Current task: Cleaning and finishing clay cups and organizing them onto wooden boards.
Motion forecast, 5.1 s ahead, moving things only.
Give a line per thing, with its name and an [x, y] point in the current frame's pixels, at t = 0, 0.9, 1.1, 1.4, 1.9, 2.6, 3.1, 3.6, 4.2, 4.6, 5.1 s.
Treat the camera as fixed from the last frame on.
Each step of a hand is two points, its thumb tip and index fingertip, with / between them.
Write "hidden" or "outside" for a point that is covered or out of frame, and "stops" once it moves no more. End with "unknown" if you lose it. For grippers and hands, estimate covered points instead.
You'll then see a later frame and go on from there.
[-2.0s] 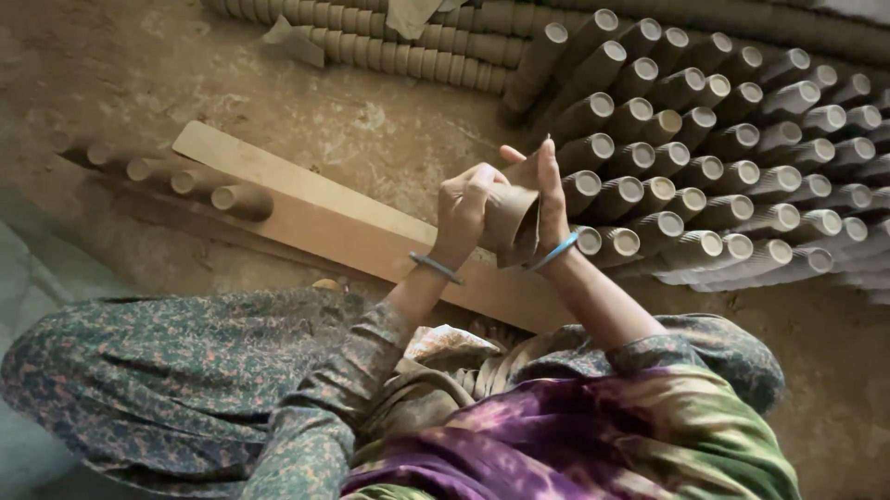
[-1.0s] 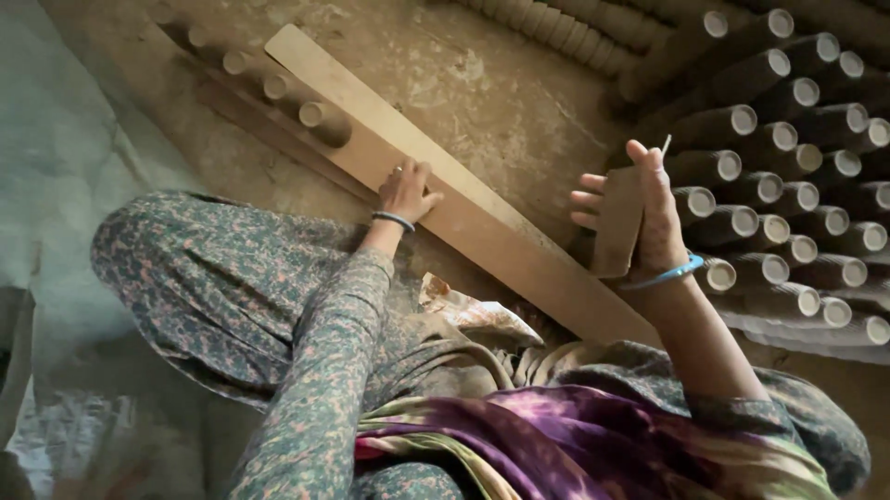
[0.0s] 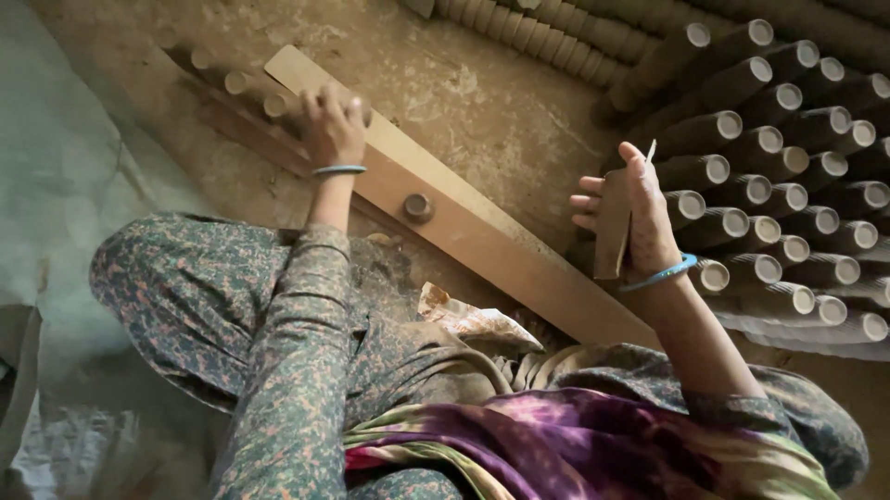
flat rectangular scraper: [613, 222] [637, 203] [629, 197] [610, 238] [606, 212] [643, 233] [649, 217] [652, 194] [640, 188] [637, 185] [656, 180]
short stack of ribbed clay cups: [348, 114] [629, 236] [655, 234] [662, 195] [620, 205] [679, 251] [644, 229] [641, 208] [612, 222] [623, 227] [657, 234]
left hand: [357, 100]/[334, 87] [609, 195]/[604, 212] [606, 182]/[608, 205] [629, 167]/[619, 156] [575, 168]/[579, 188] [623, 200]/[614, 204] [613, 181]/[606, 186] [592, 174]/[605, 170] [578, 204]/[581, 185] [580, 185]/[601, 178] [592, 189]/[603, 181]
right hand: [644, 165]/[622, 149] [647, 142]/[645, 123] [676, 159]/[620, 154] [682, 170]/[618, 154] [559, 233]/[626, 153] [643, 186]/[595, 174] [617, 208]/[669, 137] [612, 196]/[692, 128] [589, 192]/[723, 127] [590, 185]/[712, 125] [607, 177]/[705, 124]

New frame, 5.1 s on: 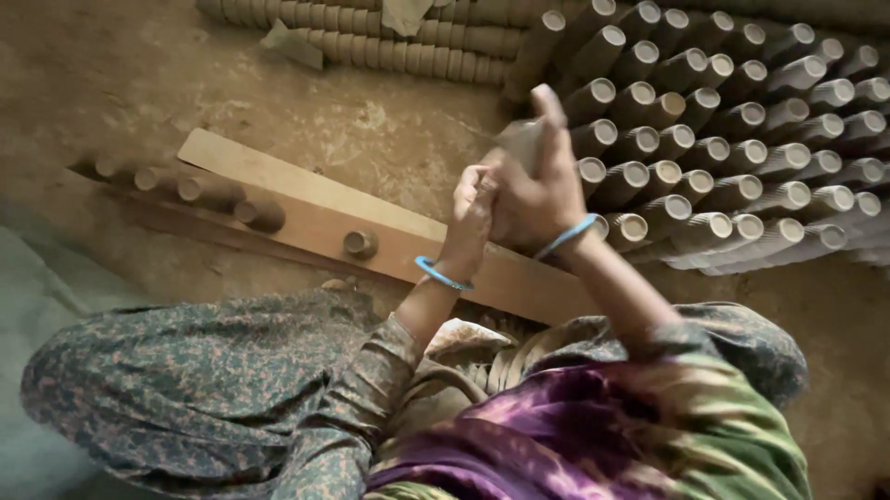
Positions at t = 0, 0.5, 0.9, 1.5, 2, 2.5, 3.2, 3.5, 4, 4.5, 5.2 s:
flat rectangular scraper: [519, 156] [489, 175] [519, 179] [536, 159] [520, 214] [560, 187] [672, 153] [670, 139] [711, 186] [678, 167] [664, 150]
ribbed clay cup: [359, 244] [359, 244] [359, 244] [359, 244] [359, 244] [356, 234] [354, 225] [429, 139] [472, 129] [480, 132] [480, 132]
short stack of ribbed clay cups: [503, 208] [482, 213] [501, 222] [514, 222] [462, 156] [346, 232] [348, 216] [428, 133] [473, 126] [497, 123] [497, 123]
ribbed clay cup: [252, 212] [252, 212] [252, 212] [252, 212] [252, 212] [252, 212] [252, 212] [252, 212] [252, 212] [252, 212] [221, 213]
ribbed clay cup: [270, 218] [270, 218] [270, 218] [270, 218] [270, 218] [270, 218] [270, 218] [270, 218] [270, 218] [270, 218] [244, 220]
left hand: [480, 178]/[491, 168] [502, 196]/[511, 204] [489, 181]/[506, 196] [510, 188]/[524, 198] [454, 132]/[447, 136] [382, 226]/[364, 213] [375, 231]/[346, 212] [452, 165]/[432, 134] [481, 157]/[468, 127] [453, 166]/[448, 134] [258, 224]/[247, 205]
right hand: [480, 165]/[536, 95] [459, 210]/[478, 123] [531, 137]/[504, 139] [509, 137]/[520, 98] [541, 142]/[498, 146] [594, 115]/[549, 104] [748, 81]/[658, 58] [742, 64]/[663, 43] [725, 90]/[623, 120] [718, 75]/[614, 96] [666, 91]/[631, 74]

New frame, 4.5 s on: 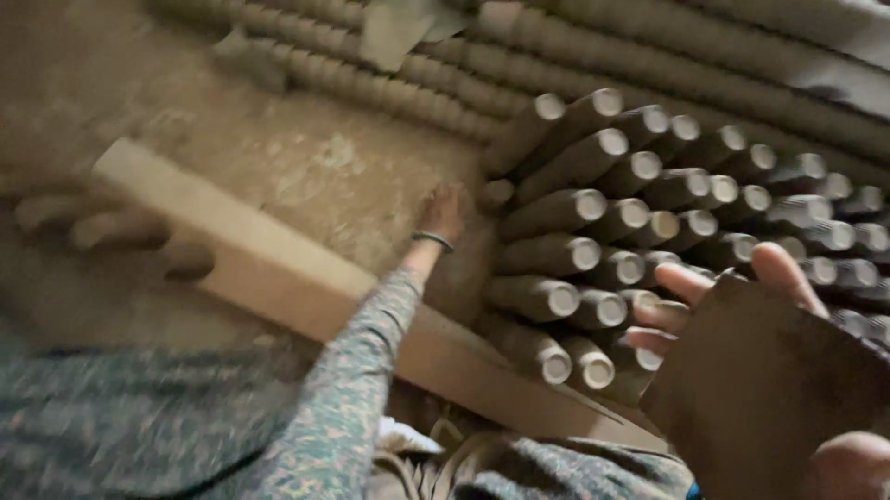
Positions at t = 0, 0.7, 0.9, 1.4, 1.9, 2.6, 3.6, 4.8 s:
flat rectangular scraper: [765, 389] [725, 325] [724, 332] [681, 308] [519, 340] [532, 291] [803, 351] [802, 358]
ribbed clay cup: [181, 260] [193, 254] [227, 279] [355, 315] [444, 364] [540, 385] [542, 199] [550, 202]
ribbed clay cup: [199, 261] [214, 257] [246, 280] [369, 308] [379, 316] [396, 331] stops
left hand: [457, 216]/[458, 183] [232, 243]/[223, 220] [270, 254]/[253, 238] [365, 286]/[380, 274] [426, 253]/[449, 272] [493, 277]/[507, 299] [529, 202]/[530, 169] [418, 245]/[404, 230]
right hand: [842, 316]/[688, 263] [749, 275]/[699, 227] [783, 290]/[750, 218] [703, 255]/[704, 208] [477, 348]/[544, 262] [544, 255]/[502, 246] outside/[839, 236] [828, 347]/[817, 234]

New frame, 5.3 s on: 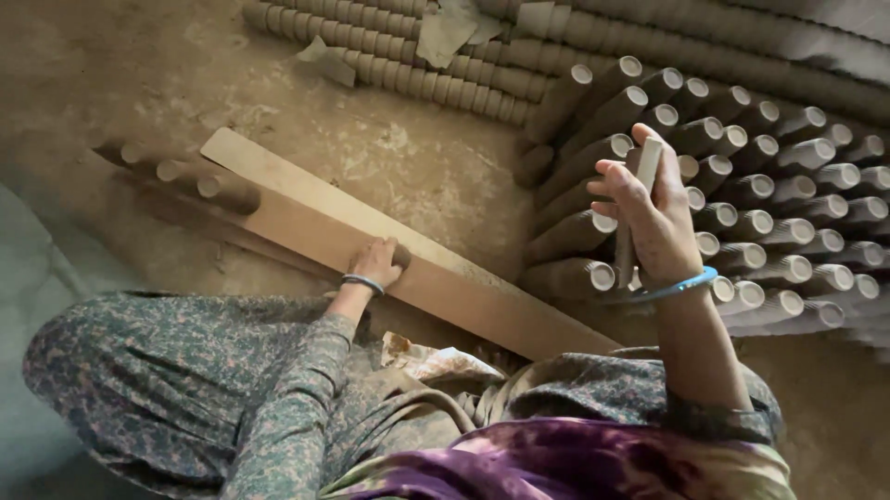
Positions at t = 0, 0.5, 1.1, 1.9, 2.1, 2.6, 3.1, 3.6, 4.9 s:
flat rectangular scraper: [634, 208] [509, 236] [543, 219] [693, 225] [728, 237] [731, 228] [702, 233] [682, 245] [618, 245]
ribbed clay cup: [395, 257] [454, 235] [544, 253] [539, 167] [543, 160] [541, 156] [556, 155] stops
short stack of ribbed clay cups: [218, 189] [218, 189] [218, 189] [218, 189] [218, 189] [218, 189] [218, 189] [218, 180] [378, 248]
ribbed clay cup: hidden hidden hidden hidden hidden hidden hidden [252, 195] [386, 259]
left hand: [396, 268]/[395, 243] [443, 200]/[458, 214] [516, 219]/[522, 233] [542, 152]/[525, 143] [540, 168]/[533, 141] [535, 164]/[545, 154] [436, 150]/[432, 142] [240, 192]/[192, 158] [391, 254]/[382, 244]
right hand: [616, 169]/[638, 128] [471, 257]/[514, 172] [557, 179]/[520, 180] [774, 170]/[710, 144] [844, 190]/[749, 152] [815, 192]/[745, 138] [762, 189]/[710, 141] [692, 171]/[644, 190] [631, 203]/[622, 171]

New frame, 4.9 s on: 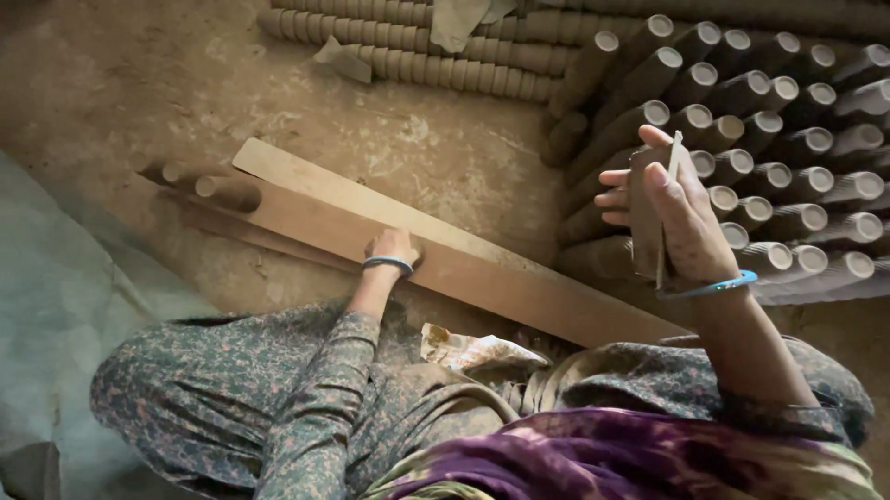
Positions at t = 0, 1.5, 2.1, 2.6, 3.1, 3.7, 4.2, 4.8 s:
flat rectangular scraper: [651, 211] [546, 222] [511, 238] [543, 209] [525, 221] [526, 223] [507, 260] [571, 201]
short stack of ribbed clay cups: [399, 247] [552, 249] [509, 219] [560, 221] [531, 222] [530, 222] [510, 243] [526, 233]
left hand: [416, 248]/[405, 239] [503, 206]/[519, 226] [480, 186]/[491, 196] [489, 193]/[498, 202] [497, 202]/[489, 212] [496, 211]/[495, 226] [490, 214]/[505, 229] [479, 203]/[499, 202]
right hand: [661, 164]/[646, 128] [555, 176]/[514, 186] [484, 257]/[518, 176] [515, 207]/[537, 167] [486, 243]/[526, 173] [490, 250]/[521, 184] [489, 274]/[498, 203] [559, 166]/[551, 169]

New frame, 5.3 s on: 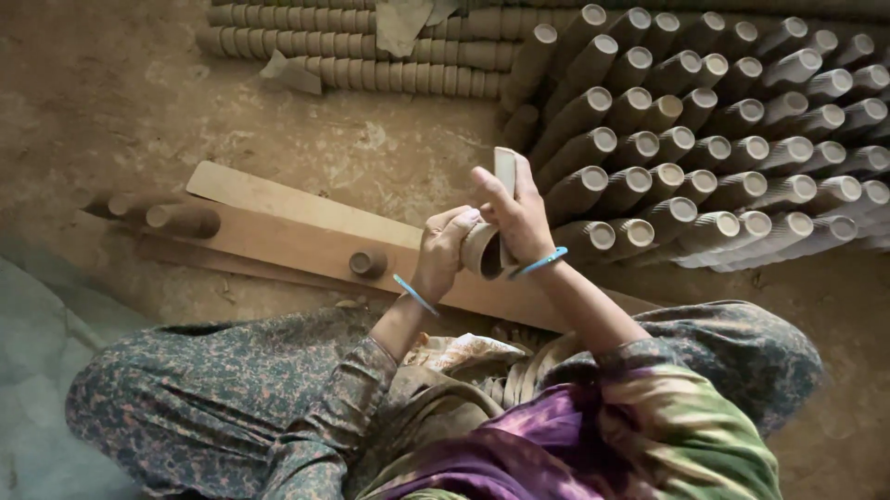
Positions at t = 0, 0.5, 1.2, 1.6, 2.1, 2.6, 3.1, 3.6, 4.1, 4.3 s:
flat rectangular scraper: [505, 187] [474, 206] [542, 192] [553, 186] [509, 198] [499, 175] [527, 169] [572, 191] [633, 155] [644, 163]
short stack of ribbed clay cups: [481, 249] [466, 239] [493, 247] [474, 205] [463, 215] [483, 247] [480, 246] [381, 205] [359, 253] [358, 259]
left hand: [469, 211]/[478, 235] [475, 217]/[480, 213] [475, 211]/[488, 231] [430, 196]/[471, 182] [434, 185]/[467, 193] [475, 207]/[494, 213] [466, 211]/[499, 224] [394, 205]/[370, 178] [368, 265]/[357, 251] [360, 263]/[357, 255]
right hand: [476, 177]/[490, 150] [433, 233]/[454, 164] [540, 158]/[526, 147] [586, 132]/[565, 115] [490, 195]/[526, 143] [469, 178]/[524, 125] [499, 154]/[537, 119] [587, 127]/[581, 121] [634, 107]/[636, 73] [652, 105]/[652, 61]

